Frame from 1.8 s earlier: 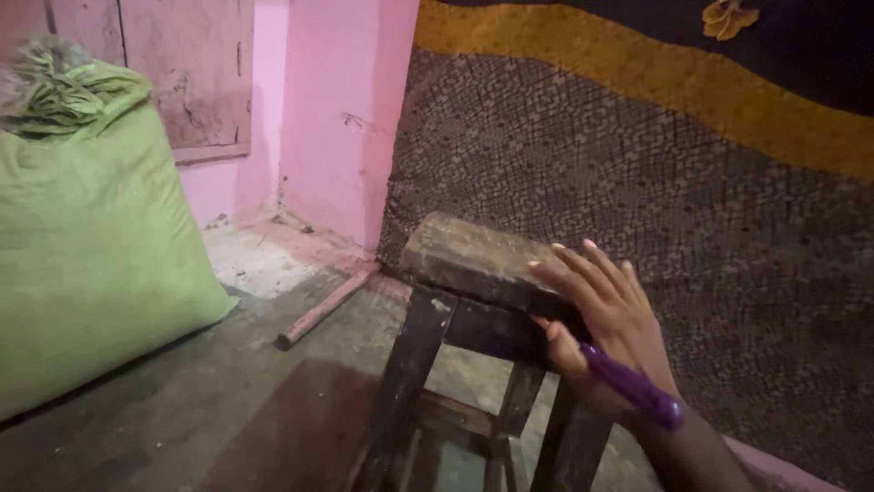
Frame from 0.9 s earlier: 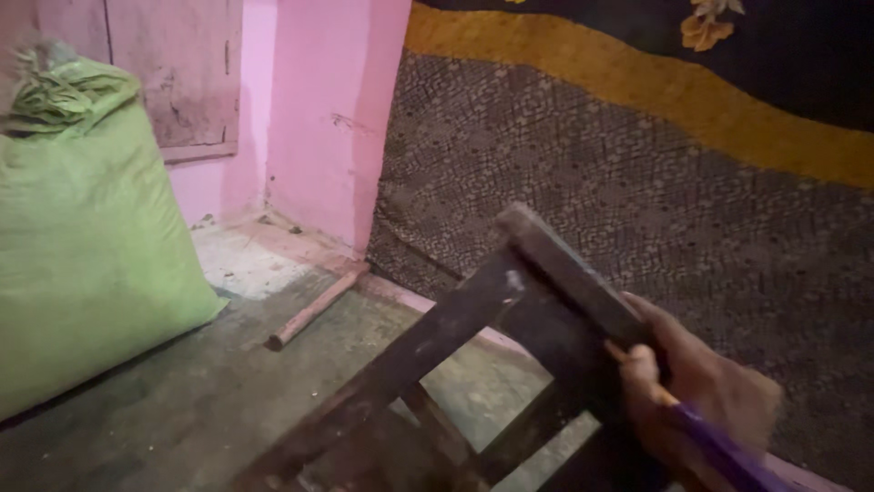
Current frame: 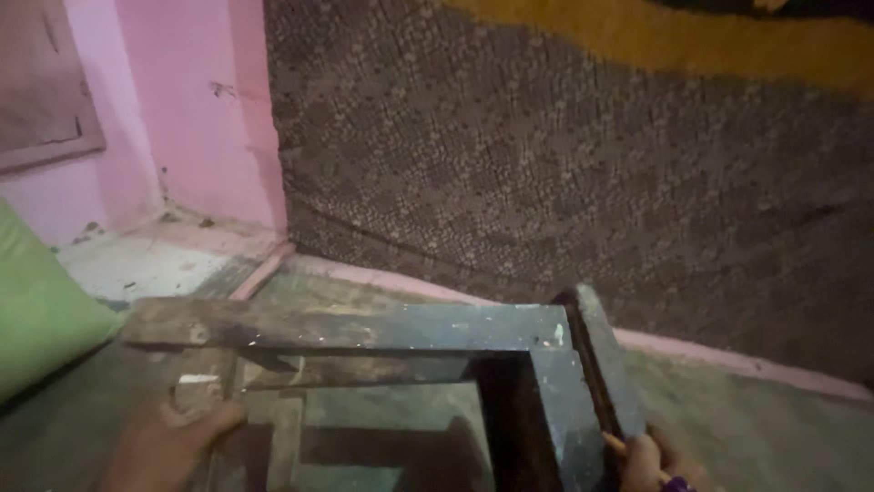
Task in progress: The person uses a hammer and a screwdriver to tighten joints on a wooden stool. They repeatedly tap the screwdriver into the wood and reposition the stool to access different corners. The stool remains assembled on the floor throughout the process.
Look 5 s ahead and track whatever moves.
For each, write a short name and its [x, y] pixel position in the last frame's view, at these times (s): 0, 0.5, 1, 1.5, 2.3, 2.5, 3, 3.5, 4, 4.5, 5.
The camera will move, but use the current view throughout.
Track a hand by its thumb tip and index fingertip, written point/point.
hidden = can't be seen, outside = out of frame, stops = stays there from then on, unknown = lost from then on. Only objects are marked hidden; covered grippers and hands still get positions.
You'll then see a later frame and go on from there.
dark wooden stool: [389, 403] [397, 423] [390, 421] [380, 424] [386, 416] [380, 413] [388, 411] [379, 412] stops
purple-handled screwdriver: [662, 478] outside [585, 420] [569, 396] [573, 396] [562, 394] [584, 380] [596, 363] [594, 375] stops
left hand: [239, 407]/[217, 398] [260, 371]/[248, 375] [271, 352]/[239, 371] [271, 350]/[238, 363] [542, 427]/[534, 404] [542, 418]/[541, 398] [553, 418]/[513, 375] [529, 396]/[523, 404] [532, 394]/[526, 403] [531, 386]/[537, 400] [529, 388]/[530, 402]
right hand: [643, 429]/[647, 425] [586, 455]/[584, 451] [558, 408]/[576, 450] [535, 386]/[572, 425] [541, 376]/[572, 371] [596, 348]/[585, 373] [594, 325]/[580, 368] [649, 289]/[619, 331] [624, 304]/[630, 344] [624, 313]/[634, 351] [626, 323]/[639, 359]

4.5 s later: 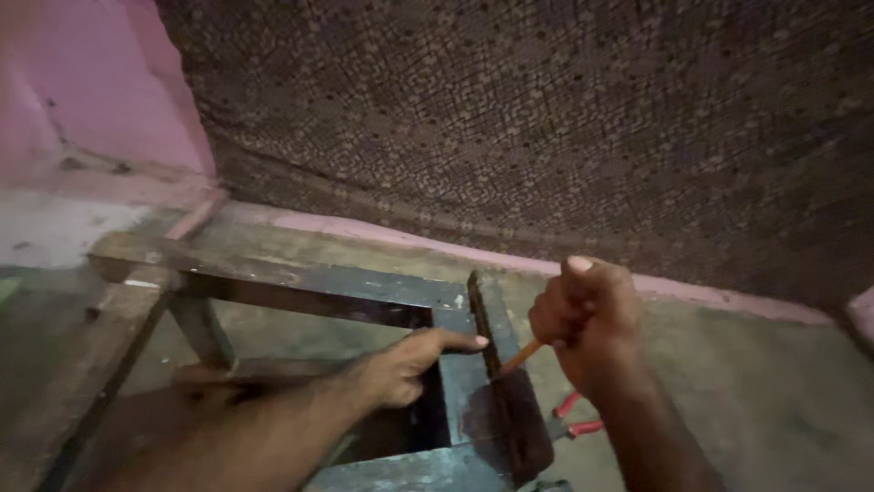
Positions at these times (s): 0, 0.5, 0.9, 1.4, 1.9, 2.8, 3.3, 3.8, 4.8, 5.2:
dark wooden stool: [307, 380] [305, 380] [304, 382] [301, 386] [312, 379] [261, 352] [291, 324] [305, 311] [298, 327] [296, 325]
purple-handled screwdriver: [546, 338] [544, 342] [545, 349] [547, 352] [542, 340] [453, 354] [382, 340] [346, 336] [320, 348] [301, 356]
left hand: [483, 344]/[490, 358] [480, 347]/[483, 360] [479, 348]/[480, 361] [480, 350]/[480, 361] [480, 345]/[474, 349] [230, 427]/[282, 375] [188, 347]/[242, 306] [207, 326]/[254, 293] [348, 357]/[336, 345] [348, 353]/[340, 340]
right hand: [584, 262]/[594, 307] [585, 275]/[599, 316] [593, 284]/[608, 325] [599, 289]/[615, 331] [588, 272]/[602, 311] [466, 288]/[492, 329] [397, 251]/[416, 291] [339, 279]/[345, 317] [312, 278]/[329, 318] [287, 292]/[300, 344]

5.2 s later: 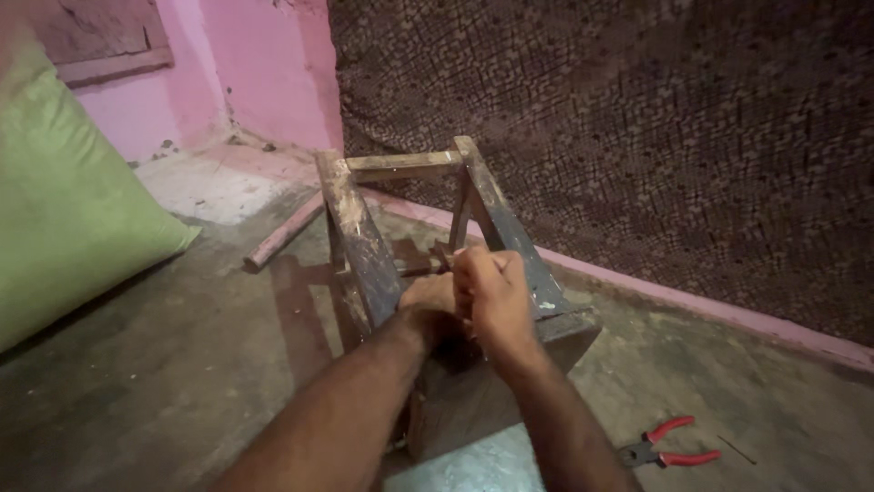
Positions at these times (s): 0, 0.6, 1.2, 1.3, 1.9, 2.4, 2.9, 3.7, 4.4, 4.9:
purple-handled screwdriver: [475, 301] [484, 302] [491, 307] [495, 297] [565, 239] [525, 256] [530, 288] [542, 288] [527, 294] [520, 297]
left hand: [482, 322]/[472, 311] [492, 314]/[472, 307] [500, 304]/[471, 301] [505, 298]/[472, 298] [519, 298]/[473, 299] [515, 295]/[469, 297] [515, 298]/[476, 296] [514, 295]/[467, 295] [491, 307]/[473, 306] [510, 310]/[471, 307]
right hand: [470, 247]/[476, 291] [458, 277]/[464, 316] [466, 284]/[468, 327] [486, 255]/[472, 284] [593, 140]/[608, 180] [532, 167]/[526, 214] [541, 214]/[551, 253] [561, 220]/[565, 263] [551, 241]/[542, 272] [538, 230]/[536, 261]

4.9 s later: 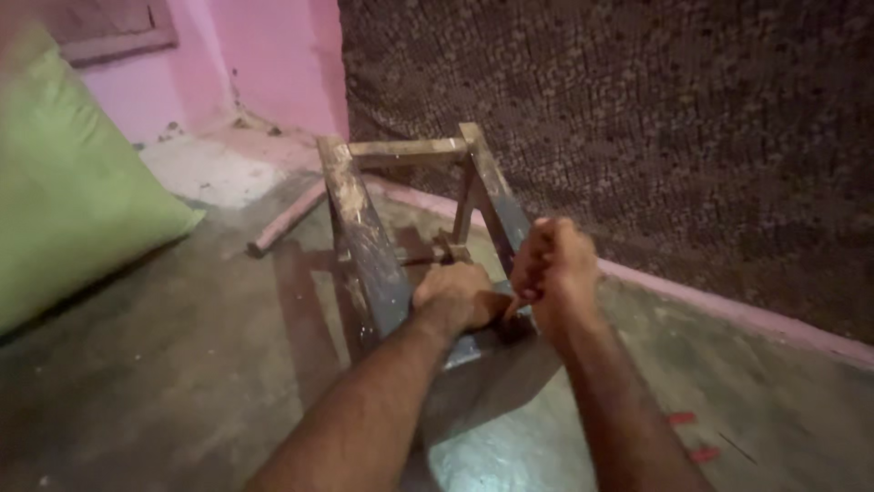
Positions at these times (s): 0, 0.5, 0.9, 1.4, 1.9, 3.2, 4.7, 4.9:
dark wooden stool: [440, 273] [444, 276] [448, 274] [453, 274] [457, 277] [496, 289] [498, 299] [497, 291]
purple-handled screwdriver: [527, 290] [516, 285] [513, 292] [516, 298] [520, 304] [532, 321] [540, 314] [544, 314]
left hand: [516, 303]/[477, 298] [514, 313]/[485, 294] [507, 308]/[475, 289] [502, 300]/[474, 288] [499, 307]/[478, 290] [513, 306]/[495, 295] [516, 315]/[501, 293] [533, 313]/[497, 290]
right hand: [548, 221]/[545, 253] [519, 225]/[522, 263] [511, 243]/[519, 282] [515, 252]/[520, 292] [513, 265]/[512, 303] [524, 308]/[523, 330] [532, 299]/[527, 322] [548, 282]/[542, 313]

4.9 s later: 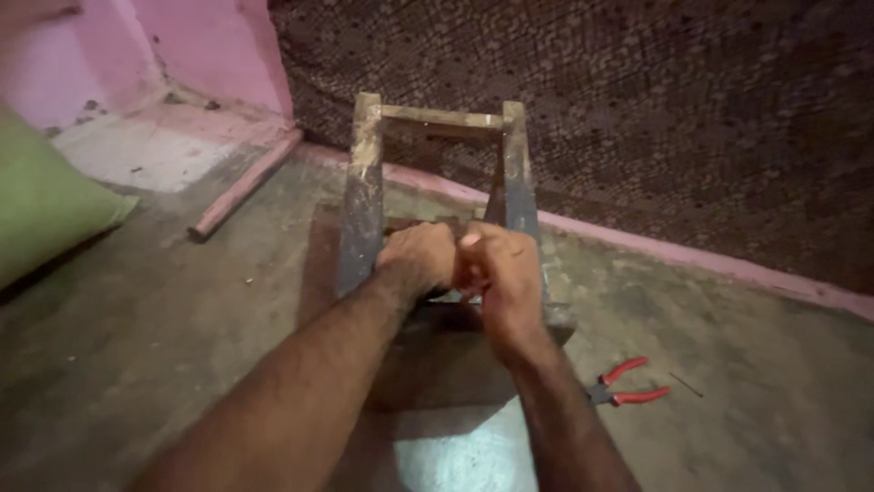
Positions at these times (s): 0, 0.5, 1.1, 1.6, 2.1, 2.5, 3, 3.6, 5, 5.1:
dark wooden stool: [442, 254] [438, 251] [439, 248] [439, 249] [440, 248] [444, 248] [436, 247] [439, 250] [461, 247] [461, 246]
purple-handled screwdriver: [481, 273] [519, 269] [565, 231] [548, 254] [546, 259] [540, 252] [535, 256] [542, 260] [568, 222] [547, 229]
left hand: [479, 273]/[444, 253] [499, 255]/[449, 253] [505, 260]/[450, 254] [506, 261]/[451, 253] [508, 261]/[461, 253] [544, 237]/[502, 224] [555, 203]/[517, 204] [545, 205]/[511, 208] [491, 276]/[434, 265] [491, 277]/[438, 264]
right hand: [482, 239]/[478, 273] [557, 212]/[557, 245] [606, 128]/[610, 172] [581, 174]/[582, 219] [592, 193]/[586, 231] [570, 194]/[569, 232] [562, 194]/[566, 233] [563, 208]/[543, 254] [625, 112]/[633, 174] [582, 129]/[596, 180]

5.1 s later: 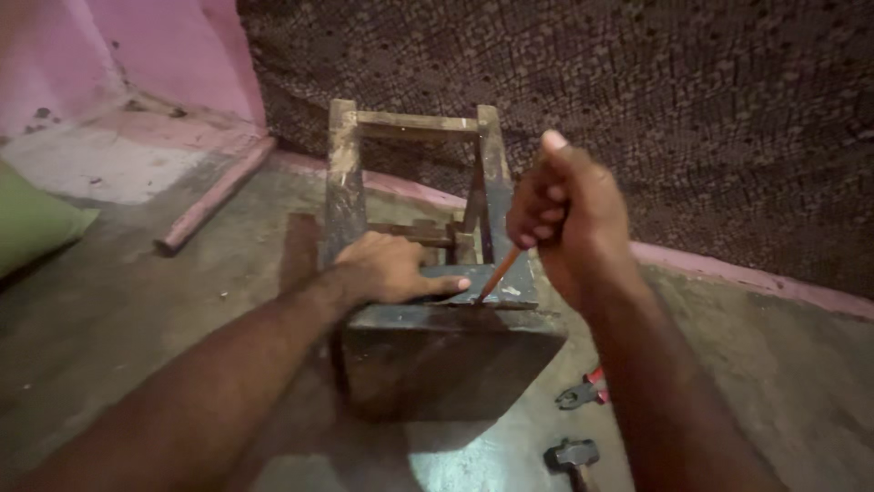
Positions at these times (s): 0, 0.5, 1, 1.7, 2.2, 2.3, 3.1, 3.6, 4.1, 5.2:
dark wooden stool: [434, 260] [435, 265] [429, 261] [427, 267] [435, 268] [443, 268] [453, 276] [452, 281] [462, 287] [391, 287]
purple-handled screwdriver: [522, 242] [452, 281] [459, 288] [468, 287] [462, 297] [462, 299] [470, 286] [707, 398] [569, 421] [371, 486]
left hand: [466, 291]/[412, 278] [448, 289]/[434, 275] [441, 283]/[426, 268] [448, 282]/[418, 266] [448, 279]/[421, 266] [449, 284]/[428, 270] [457, 287]/[441, 269] [346, 261]/[343, 263] [353, 357]/[357, 341] [192, 277]/[256, 267]
right hand: [554, 140]/[569, 192] [436, 246]/[447, 285] [447, 251]/[460, 289] [443, 270]/[436, 294] [430, 285]/[441, 305] [431, 289]/[441, 308] [448, 252]/[440, 283] [699, 334]/[686, 351] [532, 409]/[540, 401] [343, 486]/[352, 421]

